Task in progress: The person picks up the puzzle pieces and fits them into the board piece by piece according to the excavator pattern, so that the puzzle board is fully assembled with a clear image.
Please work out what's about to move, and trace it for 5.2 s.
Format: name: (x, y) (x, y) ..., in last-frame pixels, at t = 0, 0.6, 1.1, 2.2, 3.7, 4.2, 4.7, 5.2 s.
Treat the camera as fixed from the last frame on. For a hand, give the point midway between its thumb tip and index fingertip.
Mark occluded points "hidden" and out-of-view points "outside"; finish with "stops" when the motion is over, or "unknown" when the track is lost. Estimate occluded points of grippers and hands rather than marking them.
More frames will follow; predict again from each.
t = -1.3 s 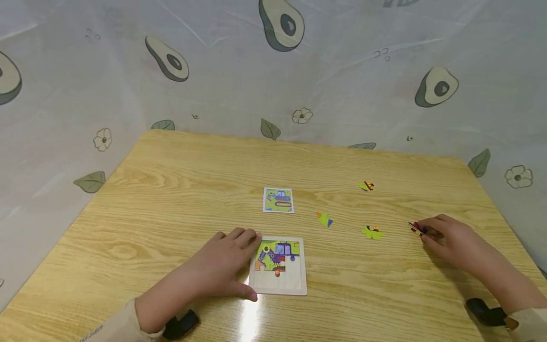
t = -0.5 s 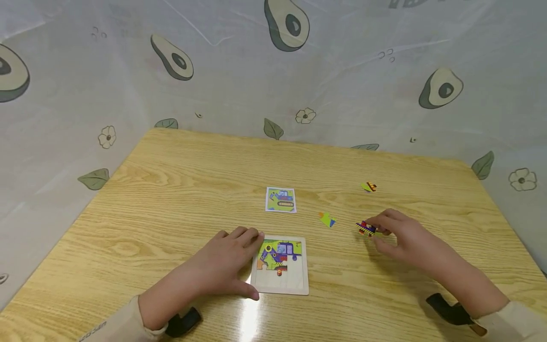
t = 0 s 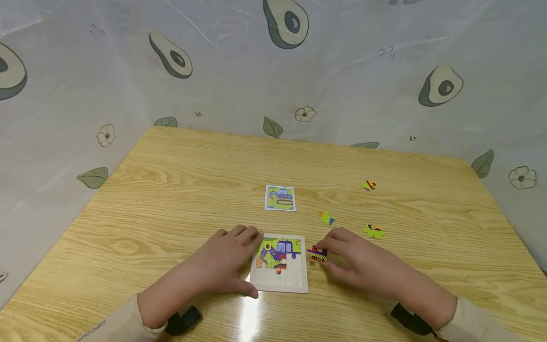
purple and red puzzle piece with hazard stripes: (317, 254) (293, 263) stops
green puzzle piece with blue corner and orange tab: (327, 219) (327, 219) (327, 219) (327, 219) (327, 219) (325, 219) (322, 220) (283, 247)
right hand: (325, 258) (302, 267) (300, 265) (300, 267) (334, 220) (331, 221) (329, 223) (294, 249)

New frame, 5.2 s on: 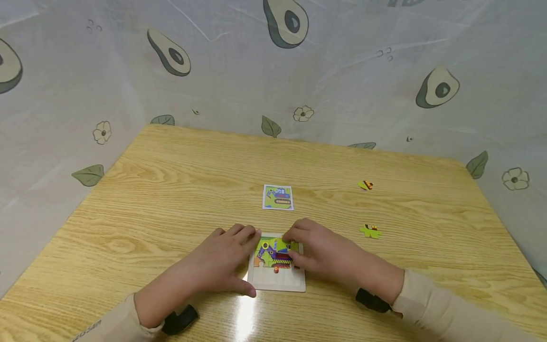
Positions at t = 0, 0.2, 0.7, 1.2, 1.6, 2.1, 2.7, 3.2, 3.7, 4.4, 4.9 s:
green puzzle piece with blue corner and orange tab: (281, 246) (269, 265) (260, 275) stops
green puzzle piece with side tabs and dark track edge: (370, 231) (370, 231) (370, 231) (370, 231) (370, 231) (370, 231) (370, 231) (370, 231) (370, 231) (369, 229) (338, 235)
right hand: (292, 248) (280, 264) (270, 276) (272, 278) (271, 280) (271, 280) (273, 281) (338, 245) (375, 233) (373, 233) (344, 239)

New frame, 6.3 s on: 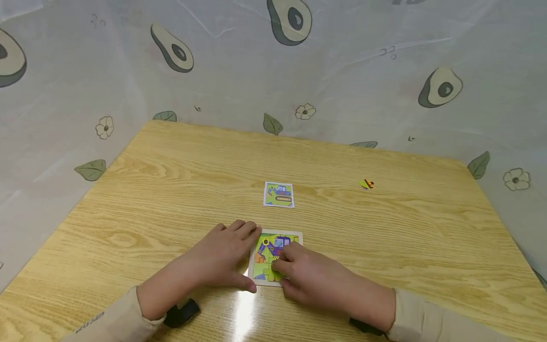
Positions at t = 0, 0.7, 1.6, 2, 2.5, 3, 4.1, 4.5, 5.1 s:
green puzzle piece with red and orange track end: (367, 183) (367, 183) (367, 183) (367, 183) (367, 183) (368, 184) (346, 196) (306, 248) (293, 274)
right hand: (285, 277) (286, 279) (285, 276) (284, 275) (344, 197) (370, 189) (349, 200) (312, 248) (301, 277)

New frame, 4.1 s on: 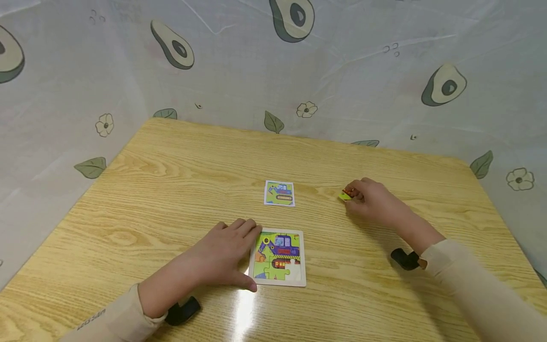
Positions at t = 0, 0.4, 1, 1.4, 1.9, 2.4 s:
green puzzle piece with red and orange track end: (348, 195) (306, 248) (294, 274) stops
right hand: (350, 199) (313, 248) (301, 276) (301, 273) (299, 275) (298, 270)

